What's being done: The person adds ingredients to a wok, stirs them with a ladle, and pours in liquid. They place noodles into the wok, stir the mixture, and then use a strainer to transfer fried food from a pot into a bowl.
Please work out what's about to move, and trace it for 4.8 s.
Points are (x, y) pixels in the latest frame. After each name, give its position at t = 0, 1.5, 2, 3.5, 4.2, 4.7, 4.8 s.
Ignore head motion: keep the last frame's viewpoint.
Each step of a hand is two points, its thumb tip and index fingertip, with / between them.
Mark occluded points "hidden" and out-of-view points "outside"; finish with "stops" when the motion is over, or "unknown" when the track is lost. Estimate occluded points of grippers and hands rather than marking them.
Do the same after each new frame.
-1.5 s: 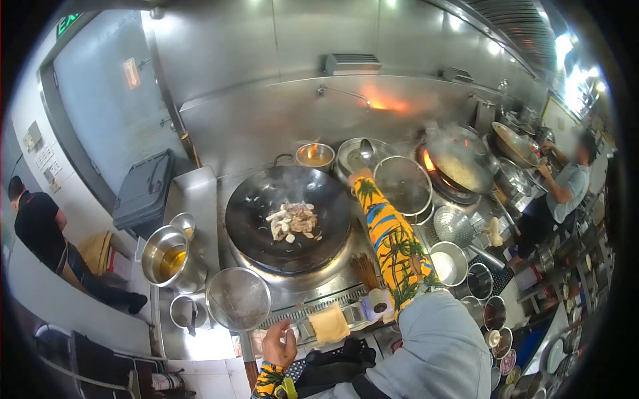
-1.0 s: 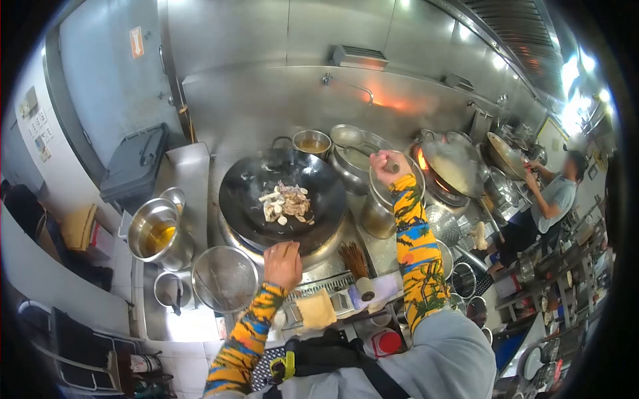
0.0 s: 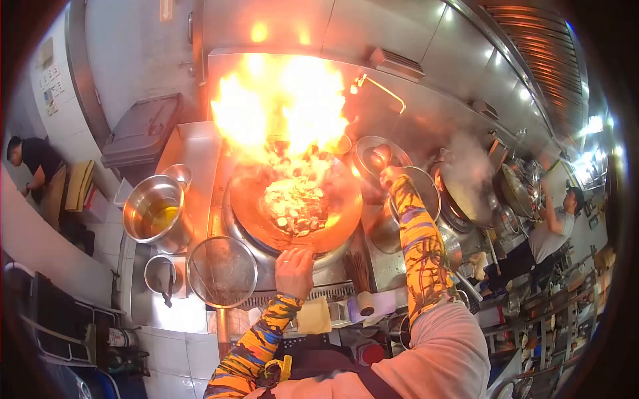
long steel ladle with wooden grip: (382, 165) (372, 239) (332, 223) outside (474, 379) (491, 386) (495, 384)
squeeze bottle of amber sauce with cream cap: (457, 365) (457, 365) (457, 365) (457, 365) (459, 364) (465, 363) (471, 362)
left hand: (313, 263)/(310, 254) (298, 212)/(294, 209) (321, 261)/(313, 263) (331, 328)/(322, 310) (454, 374)/(461, 353) (465, 371)/(467, 355) (471, 371)/(474, 353)
right hand: (383, 170)/(383, 170) (386, 294)/(383, 263) (345, 278)/(345, 251) outside outside/(463, 395) outside outside

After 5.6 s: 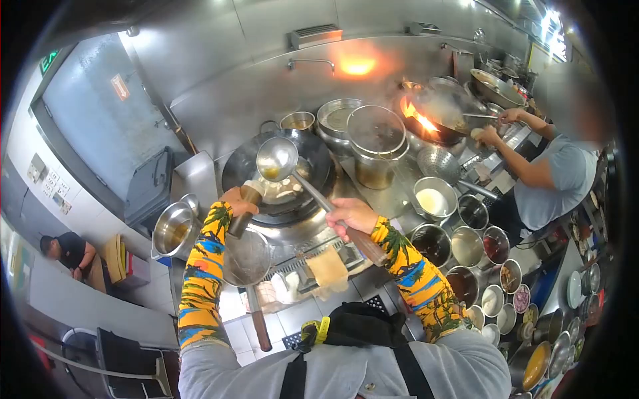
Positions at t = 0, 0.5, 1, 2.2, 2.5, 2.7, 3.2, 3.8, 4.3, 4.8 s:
long steel ladle with wooden grip: (310, 190) (299, 185) (288, 174) (466, 210) (523, 238) (510, 240) (500, 245) (513, 252) (501, 273) (500, 280)
squeeze bottle of amber sauce with cream cap: (245, 207) (219, 198) (201, 206) (436, 242) (501, 253) (500, 256) (496, 264) (492, 273) stops
metal sauce spoon: (420, 252) (420, 252) (420, 252) (420, 252) (420, 252) (420, 252) (423, 251) (425, 248) (436, 232) (435, 232)
left hand: (257, 211)/(242, 196) (220, 209)/(213, 192) (198, 217)/(192, 201) (454, 263)/(451, 237) (510, 268)/(506, 238) (505, 275)/(508, 251) (424, 254)/(421, 246) (422, 256)/(417, 258) (431, 247)/(426, 251) (427, 253)/(423, 253)
right hand: (329, 216)/(331, 218) (308, 206)/(310, 207) (299, 196)/(301, 197) (478, 248)/(467, 229) (525, 274)/(521, 260) (511, 270)/(508, 260) (502, 265)/(500, 266) (519, 272)/(517, 275) (504, 301)/(500, 299) (498, 306)/(495, 307)

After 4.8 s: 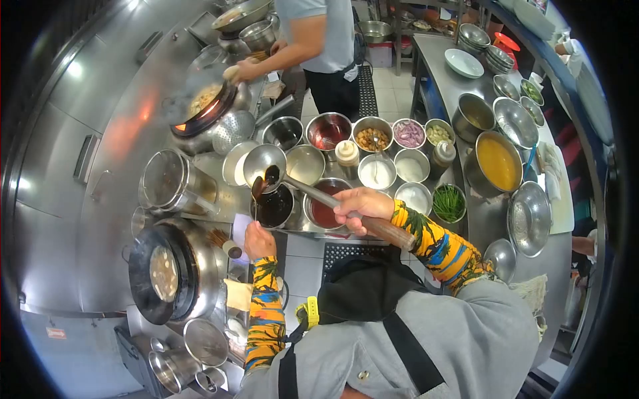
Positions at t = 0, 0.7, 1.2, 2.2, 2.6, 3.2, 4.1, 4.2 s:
long steel ladle with wooden grip: (310, 192) (301, 223) (281, 241) (286, 249) (293, 252) (294, 254) stops
metal sauce spoon: (256, 198) hidden hidden hidden hidden hidden (272, 219) (272, 219)
small metal seasoning spoon: (375, 172) (375, 172) (375, 172) (385, 172) (384, 184) (383, 204) (363, 196) (351, 190)
left hand: (259, 224)/(259, 226) (301, 205)/(304, 213) (281, 235)/(289, 233) (285, 257)/(292, 254) (294, 256)/(300, 253) (294, 264)/(300, 261) stops
right hand: (339, 211)/(338, 214) (319, 239)/(312, 236) (370, 152)/(374, 151) (403, 164)/(405, 174) (378, 161)/(381, 171) (394, 197)/(398, 205) (398, 189)/(395, 200) (385, 185)/(386, 194)

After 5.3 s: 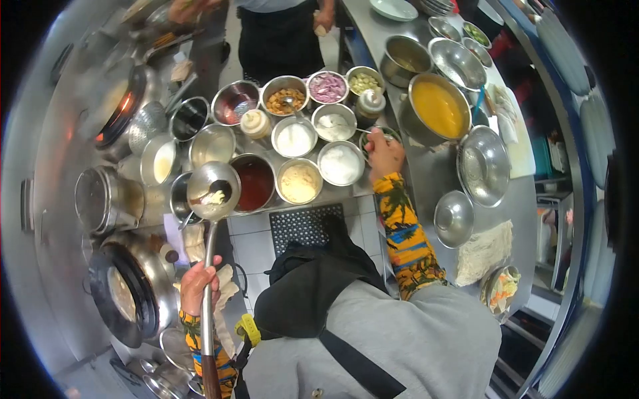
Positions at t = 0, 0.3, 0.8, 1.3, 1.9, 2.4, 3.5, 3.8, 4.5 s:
long steel ladle with wooden grip: (210, 254) (212, 255) (209, 258) (192, 277) (182, 289) (177, 268) (126, 303) (121, 329) (109, 301)
squeeze bottle of dark sauce: (369, 106) (369, 106) (370, 105) (331, 48) (187, 175) (211, 141) hidden hidden hidden
small metal seasoning spoon: (351, 128) (276, 152) (335, 143) hidden hidden hidden hidden hidden hidden
left hand: (210, 268)/(218, 261) (214, 265)/(223, 257) (210, 267)/(218, 258) (196, 281)/(204, 275) (188, 284)/(196, 293) (180, 260)/(190, 267) (115, 298)/(122, 298) (123, 327)/(127, 319) (221, 294)/(222, 293)
right hand: (373, 129)/(367, 137) (301, 148)/(304, 154) (355, 121)/(378, 97) (308, 83)/(327, 29) (192, 172)/(172, 166) (227, 161)/(210, 123) (140, 295)/(138, 284) (139, 332)/(134, 324) (131, 297)/(120, 291)

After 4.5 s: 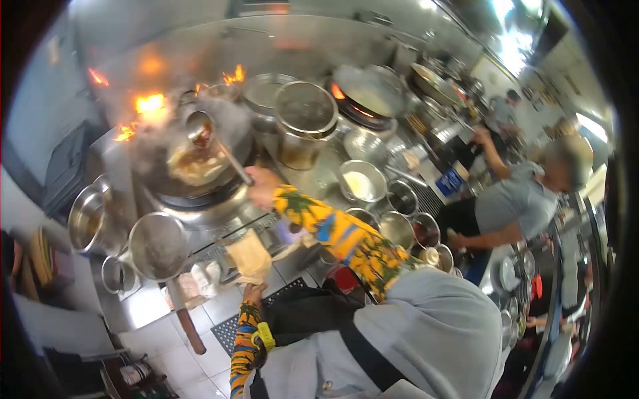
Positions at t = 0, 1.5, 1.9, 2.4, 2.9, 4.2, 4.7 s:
long steel ladle with wooden grip: (228, 155) (219, 163) (217, 173) (244, 161) (231, 176) (223, 152) (239, 145)
left hand: (265, 285)/(257, 282) (268, 306)/(258, 303) (256, 298)/(253, 298) (262, 303)/(252, 305) (253, 297)/(246, 294) (268, 265)/(261, 260) (261, 234)/(259, 229)
right hand: (251, 192)/(246, 171) (241, 188)/(236, 175) (270, 207)/(251, 187) (259, 198)/(258, 175) (245, 201)/(241, 185) (267, 195)/(257, 172) (293, 195)/(281, 167)

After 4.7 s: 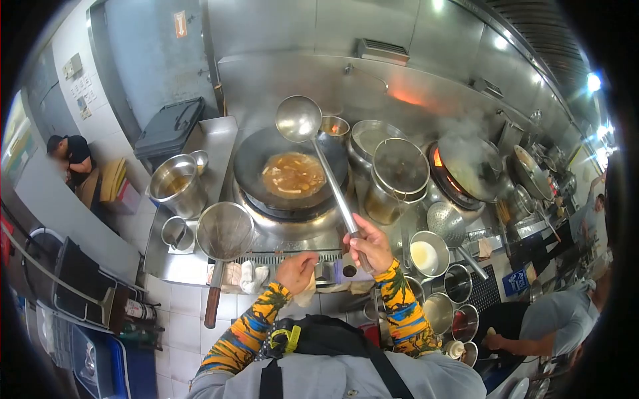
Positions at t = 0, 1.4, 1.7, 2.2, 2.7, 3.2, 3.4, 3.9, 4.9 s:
long steel ladle with wooden grip: (330, 180) hidden hidden hidden hidden (159, 192) (159, 192) (162, 194) (330, 195)
block of dried noodles: hidden outside outside outside outside (233, 213) (249, 183) (262, 181) (275, 182)
left hand: (313, 262)/(314, 258) (257, 223)/(262, 212) (309, 390)/(322, 388) outside outside (219, 217)/(227, 206) (244, 191)/(249, 190) (166, 214)/(160, 212) (242, 208)/(258, 187)
right hand: (353, 242)/(354, 214) (312, 392)/(324, 386) outside outside outside (351, 389)/(360, 382) (335, 340)/(342, 332) (304, 290)/(306, 281) (328, 278)/(333, 277)

